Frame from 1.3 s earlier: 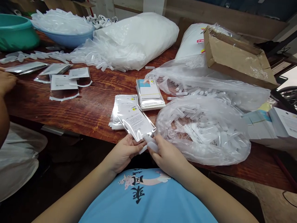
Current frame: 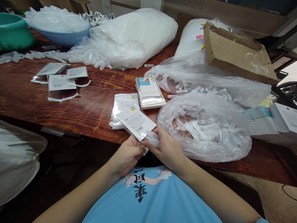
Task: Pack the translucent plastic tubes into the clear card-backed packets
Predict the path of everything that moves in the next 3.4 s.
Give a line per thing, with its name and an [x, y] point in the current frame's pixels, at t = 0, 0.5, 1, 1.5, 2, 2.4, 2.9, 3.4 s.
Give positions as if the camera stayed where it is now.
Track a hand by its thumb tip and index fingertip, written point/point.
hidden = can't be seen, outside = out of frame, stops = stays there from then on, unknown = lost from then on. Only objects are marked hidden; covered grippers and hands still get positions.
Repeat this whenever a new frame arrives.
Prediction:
clear card-backed packet: [137, 123] [134, 124] [135, 130] [133, 127] [137, 128] [140, 132] [139, 135] [139, 135]
bunch of translucent plastic tubes: [152, 139] [162, 137] [147, 146] [140, 144] [141, 146] [141, 149] [141, 150] hidden
left hand: [149, 147]/[150, 130] [142, 144]/[145, 127] [144, 153]/[150, 138] [139, 148]/[146, 128] [140, 153]/[147, 137] [138, 158]/[148, 139] [140, 160]/[148, 143] [132, 164]/[148, 141]
right hand: [145, 141]/[153, 134] [156, 142]/[155, 144] [153, 136]/[152, 144] [160, 138]/[158, 129] [157, 154]/[146, 147] [157, 146]/[156, 126] [142, 154]/[140, 133] [145, 151]/[142, 132]

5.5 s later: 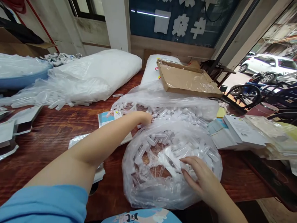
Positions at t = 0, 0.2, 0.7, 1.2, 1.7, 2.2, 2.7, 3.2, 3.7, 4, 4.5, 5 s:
clear card-backed packet: [81, 141] [81, 141] [81, 141] [81, 141] [81, 141] [81, 141] [81, 141] [81, 141] [87, 154] [84, 164] [82, 169] [75, 176]
bunch of translucent plastic tubes: hidden [187, 162] [183, 165] [170, 157] [171, 156] [150, 170] [138, 183] [114, 211] [83, 211] [74, 206] [78, 201] [86, 192]
left hand: [155, 121]/[152, 121] [151, 124]/[149, 123] [150, 112]/[149, 109] [143, 119]/[143, 115] [146, 116]/[143, 113] [156, 174]/[160, 184] [143, 222]/[158, 198] [73, 184]/[79, 160] [71, 182]/[84, 163] [55, 191]/[71, 170] [66, 193]/[57, 169] [71, 202]/[17, 196]
right hand: [186, 168]/[181, 161] [187, 165]/[184, 155] [185, 160]/[181, 151] [165, 151]/[164, 148] [168, 148]/[164, 145] [160, 156]/[152, 157] [129, 191]/[128, 177] [108, 197]/[101, 195] outside/[66, 222] outside [61, 221]/[63, 222] [74, 204]/[79, 205]

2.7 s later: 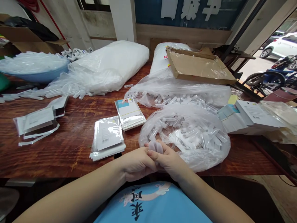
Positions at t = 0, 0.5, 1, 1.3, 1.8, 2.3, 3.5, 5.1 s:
clear card-backed packet: [109, 134] [109, 134] [98, 135] [91, 141] [86, 146] [83, 151] [89, 155] [102, 159]
bunch of translucent plastic tubes: [155, 148] [140, 161] [115, 165] [109, 161] [112, 157] [116, 153] [121, 169] [126, 171]
left hand: [162, 171]/[172, 158] [104, 149]/[105, 135] [101, 150]/[108, 138] [93, 153]/[100, 141] [103, 152]/[92, 138] [106, 159]/[70, 152] [113, 175]/[114, 154] [117, 187]/[128, 157]
right hand: [149, 151]/[146, 146] [135, 152]/[129, 153] [106, 171]/[104, 171] [99, 176]/[98, 172] [103, 166]/[103, 169] [110, 159]/[111, 161] [112, 172]/[118, 174] unknown

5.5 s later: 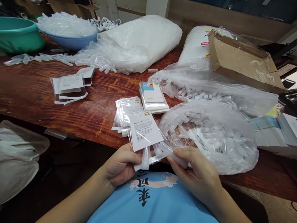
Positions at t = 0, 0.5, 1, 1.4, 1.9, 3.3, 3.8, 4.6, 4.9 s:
clear card-backed packet: [145, 134] [152, 136] [151, 138] [151, 139] [151, 136] hidden [82, 72] stops
bunch of translucent plastic tubes: [157, 152] [157, 166] [157, 167] [154, 173] hidden hidden hidden hidden hidden
bunch of translucent plastic tubes: hidden hidden hidden hidden hidden hidden [217, 137] [204, 123] [189, 128]
left hand: [146, 163]/[156, 140] [153, 175]/[166, 153] [152, 177]/[167, 155] [152, 181]/[166, 157] [153, 184]/[172, 152] unknown
right hand: [174, 159]/[172, 153] [169, 168]/[169, 155] [172, 163]/[173, 134] [164, 165]/[163, 136] [160, 156]/[164, 131] [228, 141]/[217, 137] [219, 141]/[213, 134] [217, 130]/[211, 119] [198, 137]/[192, 131]

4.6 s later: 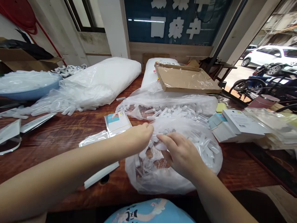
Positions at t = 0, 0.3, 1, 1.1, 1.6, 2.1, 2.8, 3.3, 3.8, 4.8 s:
clear card-backed packet: [95, 140] [95, 140] [95, 140] [95, 140] [95, 140] [78, 164] [45, 196] [41, 207] [23, 217] [51, 204]
bunch of translucent plastic tubes: [160, 146] [145, 158] [130, 185] [129, 194] [126, 181] [97, 202] [82, 217] [85, 220] [95, 210] [98, 206]
left hand: [146, 132]/[150, 130] [139, 167]/[142, 157] [122, 214]/[141, 179] [122, 203]/[139, 183] [89, 169]/[93, 155] [85, 175]/[93, 159] [75, 193]/[84, 177] [77, 200]/[84, 177] [66, 204]/[76, 181] [87, 219]/[97, 186]
right hand: [168, 151]/[160, 142] [154, 165]/[149, 160] [130, 175]/[127, 181] [123, 181]/[122, 182] [122, 180]/[112, 182] [90, 213]/[81, 209] outside outside [90, 219]/outside [93, 215]/outside

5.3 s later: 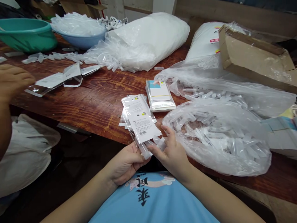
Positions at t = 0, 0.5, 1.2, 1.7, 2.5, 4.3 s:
clear card-backed packet: [145, 128] [143, 124] [149, 132] [152, 137] [148, 141] hidden
bunch of translucent plastic tubes: [151, 147] [145, 143] [149, 154] hidden hidden hidden
left hand: [151, 156]/[153, 137] [145, 148]/[149, 135] [149, 158]/[155, 141] [151, 170]/[160, 152] [149, 164]/[155, 145] unknown
right hand: [149, 146]/[161, 126] [172, 145]/[169, 135] [162, 150]/[159, 138] [149, 151]/[150, 124] [153, 152]/[151, 145] [220, 139]/[211, 135]

